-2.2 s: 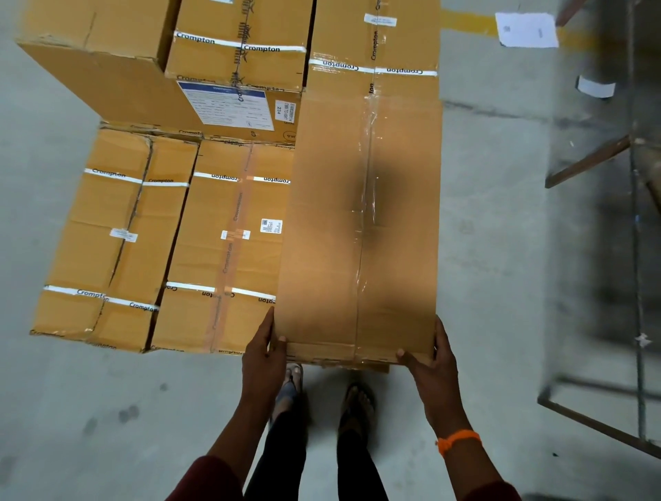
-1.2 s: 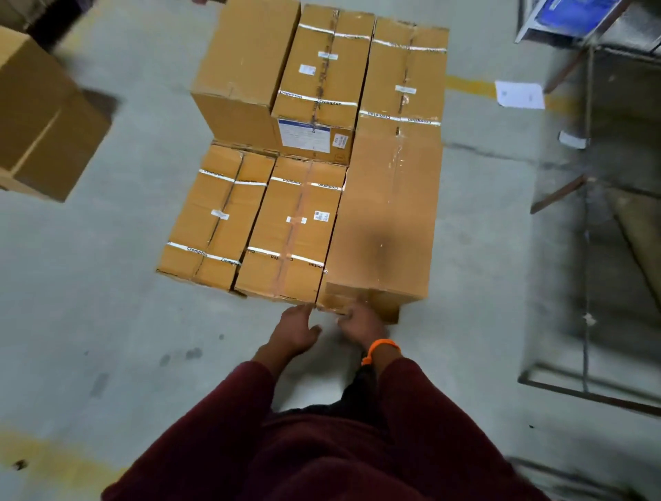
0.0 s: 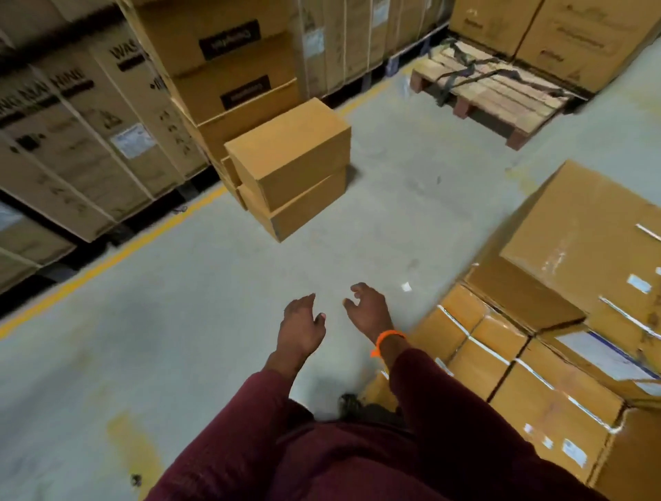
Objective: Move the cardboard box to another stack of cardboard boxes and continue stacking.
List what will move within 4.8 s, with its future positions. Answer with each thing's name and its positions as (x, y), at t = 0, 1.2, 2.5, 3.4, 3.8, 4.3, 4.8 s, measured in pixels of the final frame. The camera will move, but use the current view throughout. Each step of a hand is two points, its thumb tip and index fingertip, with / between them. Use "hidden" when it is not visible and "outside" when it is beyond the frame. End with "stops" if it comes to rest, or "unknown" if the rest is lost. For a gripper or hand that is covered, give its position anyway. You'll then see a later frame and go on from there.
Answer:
cardboard box with loose flaps: (289, 153) (289, 153) (277, 162) (355, 311) (461, 388) (558, 462) (572, 456)
left hand: (319, 315)/(308, 296) (241, 133)/(237, 129) (254, 68)/(266, 76) (383, 241)/(397, 225) (525, 357)/(533, 326) (606, 436)/(598, 400) outside/(529, 464)
right hand: (345, 305)/(352, 295) (262, 150)/(264, 159) (282, 121)/(283, 126) (332, 356)/(361, 353) (500, 458)/(494, 461) outside outside

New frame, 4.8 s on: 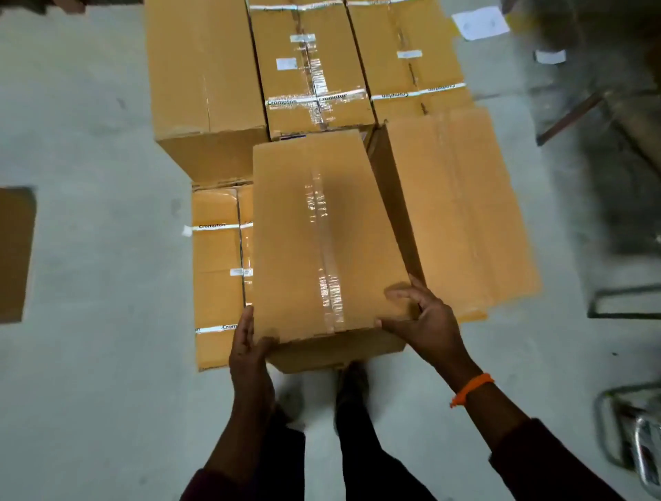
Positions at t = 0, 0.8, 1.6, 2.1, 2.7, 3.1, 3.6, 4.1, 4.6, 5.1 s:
cardboard box with loose flaps: (328, 246) (342, 225) (340, 225) (343, 236) (342, 249) (339, 236) (338, 229) (342, 219) (328, 234) (328, 234)
left hand: (272, 342)/(252, 311) (326, 337)/(292, 303) (318, 342)/(297, 296) (320, 348)/(301, 301) (314, 360)/(297, 313) (309, 345)/(294, 299) (320, 348)/(297, 294) (318, 359)/(303, 319) outside outside
right hand: (376, 324)/(386, 294) (394, 349)/(393, 313) (400, 329)/(422, 296) (406, 338)/(424, 301) (400, 348)/(422, 309) (399, 333)/(421, 305) (413, 335)/(428, 296) (333, 358)/(346, 329) outside/(49, 457) outside

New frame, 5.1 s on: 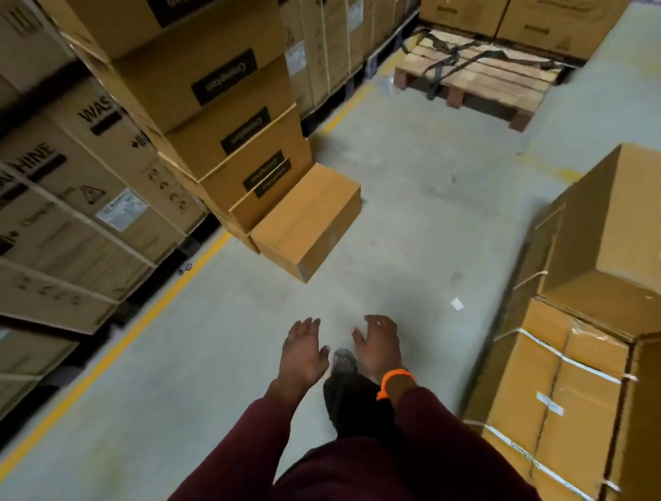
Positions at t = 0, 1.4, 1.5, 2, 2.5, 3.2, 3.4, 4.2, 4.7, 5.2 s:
cross-taped cardboard box: (308, 220) (327, 224) (327, 219) (327, 258) (431, 358) (647, 453) (625, 418) (636, 417) (634, 418) (640, 419)
left hand: (326, 342)/(314, 315) (272, 217)/(264, 224) (276, 206)/(271, 216) (304, 178)/(296, 187) (415, 290)/(410, 263) (638, 453)/(619, 422) (589, 465)/(569, 430) outside/(596, 457) (594, 493)/(565, 442) (571, 482)/(557, 439)
right hand: (354, 328)/(366, 320) (307, 240)/(312, 248) (315, 232)/(322, 239) (370, 221)/(370, 230) (509, 455)/(499, 453) outside outside outside outside outside

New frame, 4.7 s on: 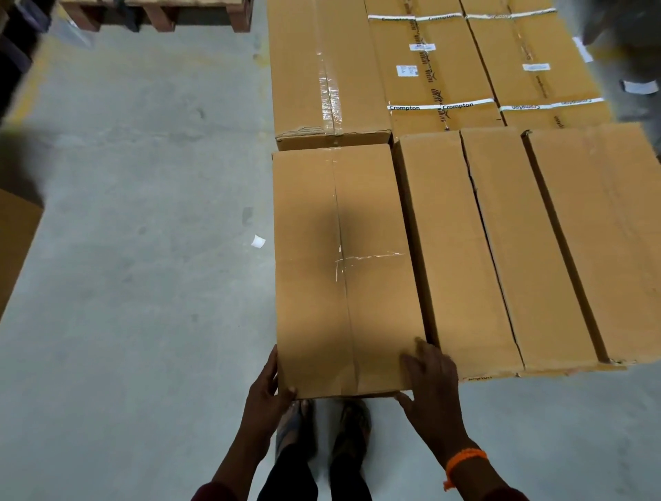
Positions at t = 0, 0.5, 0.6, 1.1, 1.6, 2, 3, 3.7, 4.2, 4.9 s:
cross-taped cardboard box: (346, 269) (342, 268) (342, 268) (351, 262) (348, 261) (326, 281) (74, 270) stops
left hand: (305, 380)/(281, 342) (296, 379)/(279, 342) (294, 383)/(279, 345) (300, 381)/(285, 342) (311, 399)/(288, 351) (251, 459)/(241, 400) outside unknown
right hand: (394, 411)/(404, 365) (387, 394)/(408, 330) (385, 389)/(409, 328) (395, 386)/(415, 330) (377, 403)/(402, 342) (284, 454)/(319, 410) outside unknown

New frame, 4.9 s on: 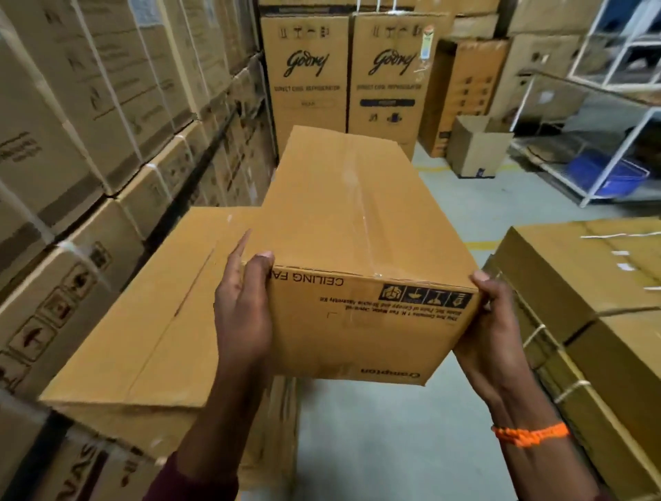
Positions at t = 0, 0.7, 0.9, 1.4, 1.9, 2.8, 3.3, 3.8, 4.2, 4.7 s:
Crompton ceiling fan box: (356, 253) (622, 310) outside outside outside outside outside outside outside outside
left hand: (258, 251)/(257, 245) (660, 270)/(601, 263) outside/(656, 259) outside outside outside outside outside outside outside
right hand: (474, 276)/(444, 273) outside outside outside outside outside outside outside outside outside

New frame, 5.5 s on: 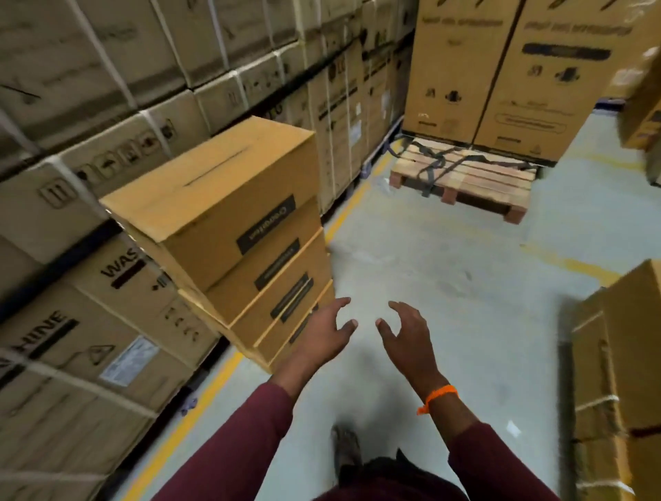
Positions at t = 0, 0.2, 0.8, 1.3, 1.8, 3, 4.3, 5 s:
Crompton ceiling fan box: (222, 196) (222, 196) (200, 184) (222, 184) (340, 281) hidden outside outside
left hand: (355, 321)/(348, 300) (287, 259)/(281, 243) (140, 191)/(128, 191) (161, 180)/(175, 172) (299, 234)/(310, 196) unknown
right hand: (379, 324)/(389, 312) (305, 275)/(313, 260) (186, 221)/(199, 217) (231, 215)/(252, 210) (377, 340)/(400, 318) unknown

